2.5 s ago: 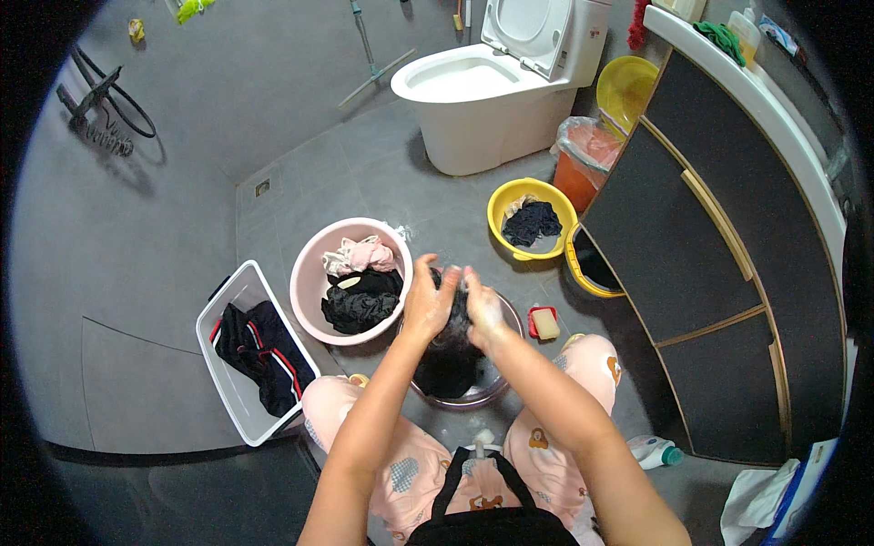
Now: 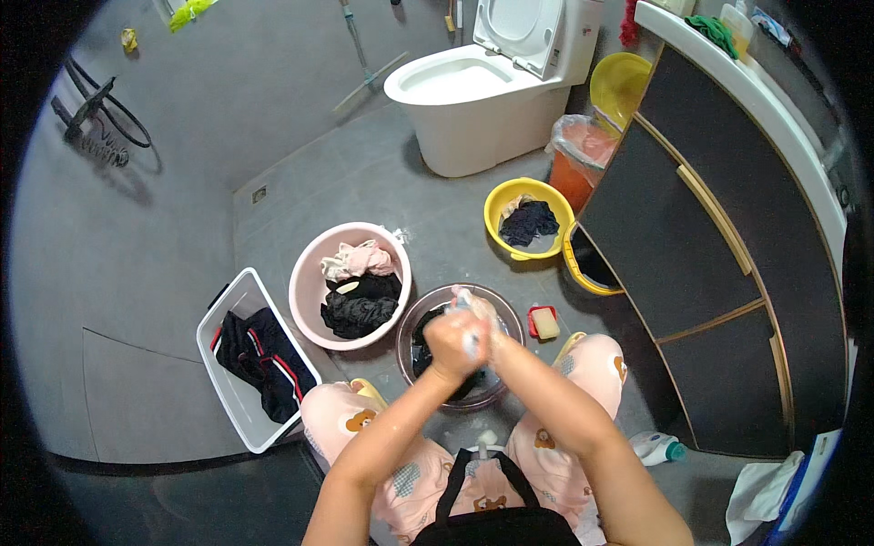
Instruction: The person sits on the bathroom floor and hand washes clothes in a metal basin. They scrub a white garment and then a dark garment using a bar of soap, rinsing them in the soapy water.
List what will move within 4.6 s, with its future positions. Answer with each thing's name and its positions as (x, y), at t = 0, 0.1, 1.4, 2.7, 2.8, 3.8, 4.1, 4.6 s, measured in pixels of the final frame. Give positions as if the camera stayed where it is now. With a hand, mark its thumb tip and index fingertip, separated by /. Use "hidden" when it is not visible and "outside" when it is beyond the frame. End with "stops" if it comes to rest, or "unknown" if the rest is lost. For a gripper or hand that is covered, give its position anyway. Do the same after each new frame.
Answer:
wet black garment: (451, 352) (453, 351) (476, 287) (456, 330) (457, 328) (459, 340) (458, 335) (455, 324)
left hand: (478, 315)/(473, 329) (499, 326)/(491, 335) (460, 342)/(454, 308) (434, 303)/(434, 291) (435, 308)/(440, 292) (452, 306)/(439, 322) (453, 328)/(446, 319) (501, 354)/(491, 348)
right hand: (453, 293)/(445, 304) (465, 293)/(459, 305) (514, 240)/(491, 237) (475, 290)/(463, 291) (477, 285)/(467, 286) (481, 280)/(466, 285) (474, 293)/(468, 292) (461, 287)/(457, 297)

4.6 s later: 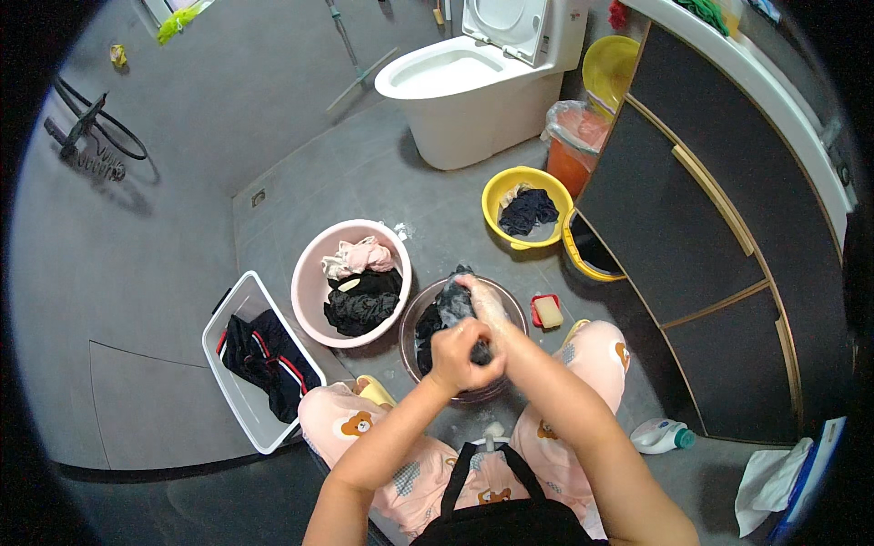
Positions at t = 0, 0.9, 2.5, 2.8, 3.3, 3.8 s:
wet black garment: (452, 317) (451, 316) (449, 335) (449, 336) (446, 318) (453, 346)
left hand: (499, 345)/(488, 339) (458, 301)/(452, 270) (471, 304)/(468, 314) (437, 279)/(432, 292) (420, 273)/(415, 271) (440, 285)/(441, 300)
right hand: (457, 278)/(454, 289) (474, 260)/(456, 265) (461, 286)/(450, 294) (449, 283)/(437, 296) (461, 270)/(447, 282) (451, 285)/(439, 296)

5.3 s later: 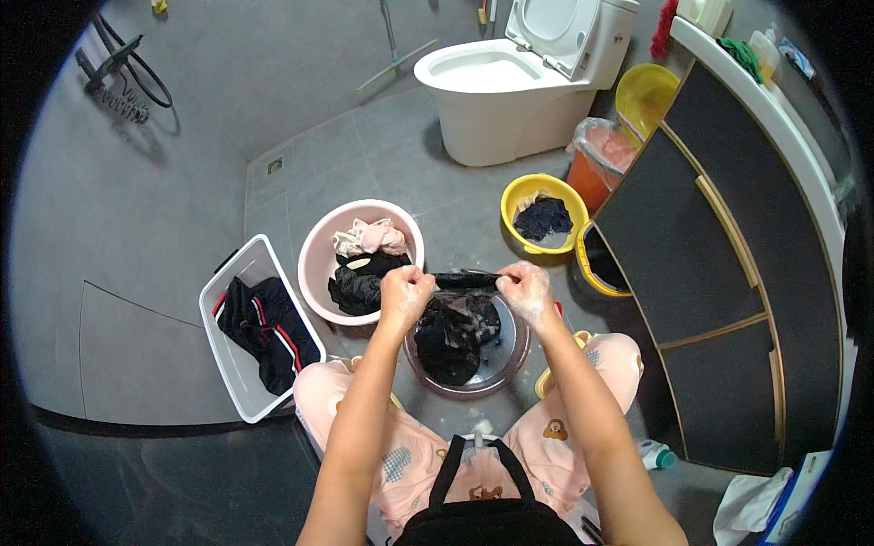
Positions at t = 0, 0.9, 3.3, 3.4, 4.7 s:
left hand: (431, 282)/(431, 290) (503, 313)/(492, 323) (414, 260)/(427, 256) (417, 260)/(431, 254) (440, 266)/(460, 277)
right hand: (498, 285)/(493, 274) (476, 281)/(474, 295) (451, 308)/(456, 287) (457, 303)/(458, 286) (483, 285)/(464, 289)

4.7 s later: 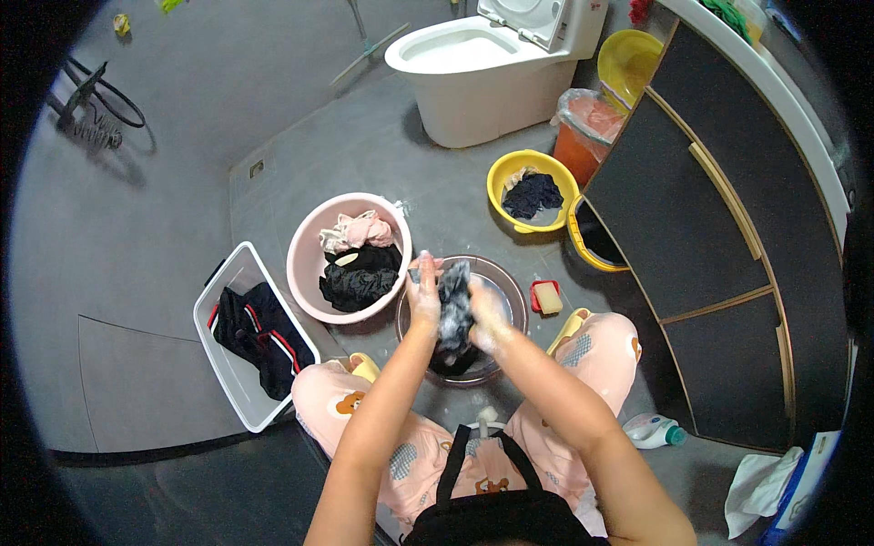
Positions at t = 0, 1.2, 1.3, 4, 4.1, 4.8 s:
wet black garment: (453, 314) (453, 317) (459, 319) (459, 318) (459, 319) (476, 330)
left hand: (433, 255)/(454, 264) (490, 310)/(488, 307) (496, 314)/(493, 309) (497, 319)/(488, 334) (486, 314)/(481, 330) (461, 342)/(448, 335)
right hand: (479, 271)/(460, 276) (492, 279)/(478, 285) (494, 278)/(482, 284) (494, 306)/(483, 317) (491, 310)/(481, 320) (526, 314)/(528, 312)

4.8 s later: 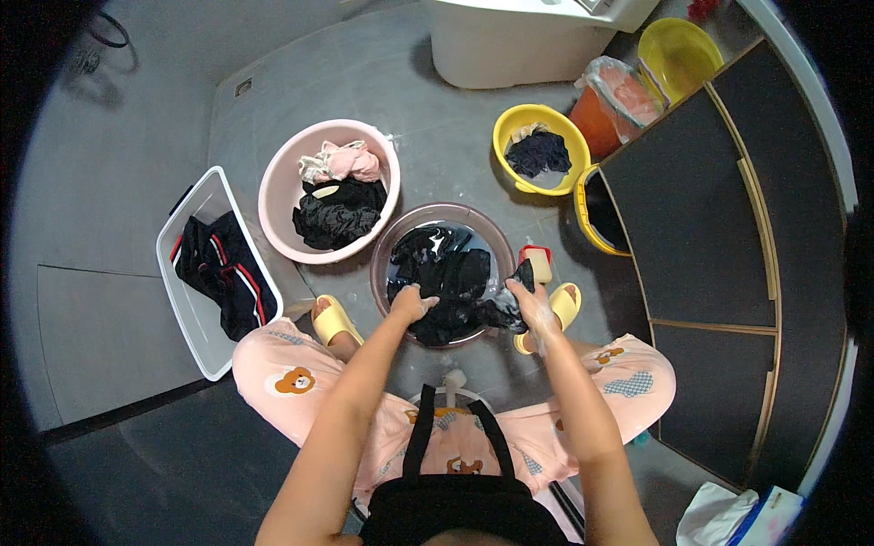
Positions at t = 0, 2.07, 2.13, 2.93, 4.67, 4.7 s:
wet black garment: (451, 289) (422, 268) (424, 268) stops
pale yellow soap bar: (537, 265) (537, 265) (537, 265) (535, 258) (514, 246) (487, 253)
left hand: (432, 299)/(418, 289) (415, 280)/(415, 255) (423, 289)/(425, 264) (434, 312)/(435, 286) (456, 262)/(458, 257) (460, 258)/(464, 254)
right hand: (510, 282)/(511, 278) (495, 263)/(498, 257) (503, 270)/(506, 265) (529, 276)/(546, 267) (499, 274)/(513, 249) (484, 277)/(499, 247)

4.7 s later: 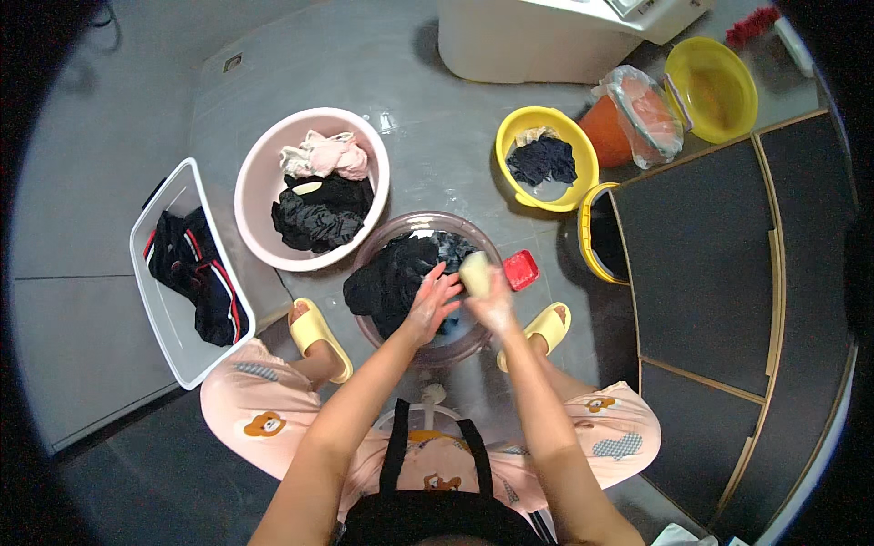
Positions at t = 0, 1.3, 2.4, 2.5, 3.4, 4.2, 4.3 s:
wet black garment: (403, 280) (403, 280) (416, 294) (419, 297) (416, 302) stops
pale yellow soap bar: (475, 274) (388, 316) (445, 295) (447, 301) hidden (399, 348) (397, 348)
left hand: (446, 278)/(450, 271) (392, 277)/(401, 282) (384, 299)/(442, 287) (382, 294)/(430, 279) (394, 302)/(421, 300) (399, 310)/(419, 310) (393, 313)/(409, 314)
right hand: (471, 297)/(489, 265) (447, 319)/(437, 297) (490, 276)/(458, 255) (491, 289)/(460, 271) (407, 351)/(410, 326) (433, 309)/(424, 297) (452, 294)/(439, 282)

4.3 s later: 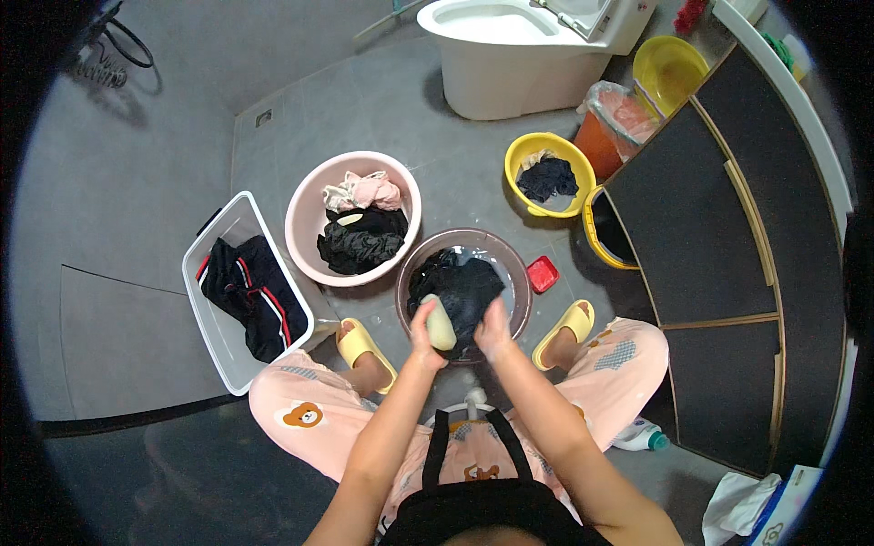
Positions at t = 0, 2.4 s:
pale yellow soap bar: (438, 322) (459, 342)
right hand: (481, 287)/(470, 278) (454, 322)/(456, 306)

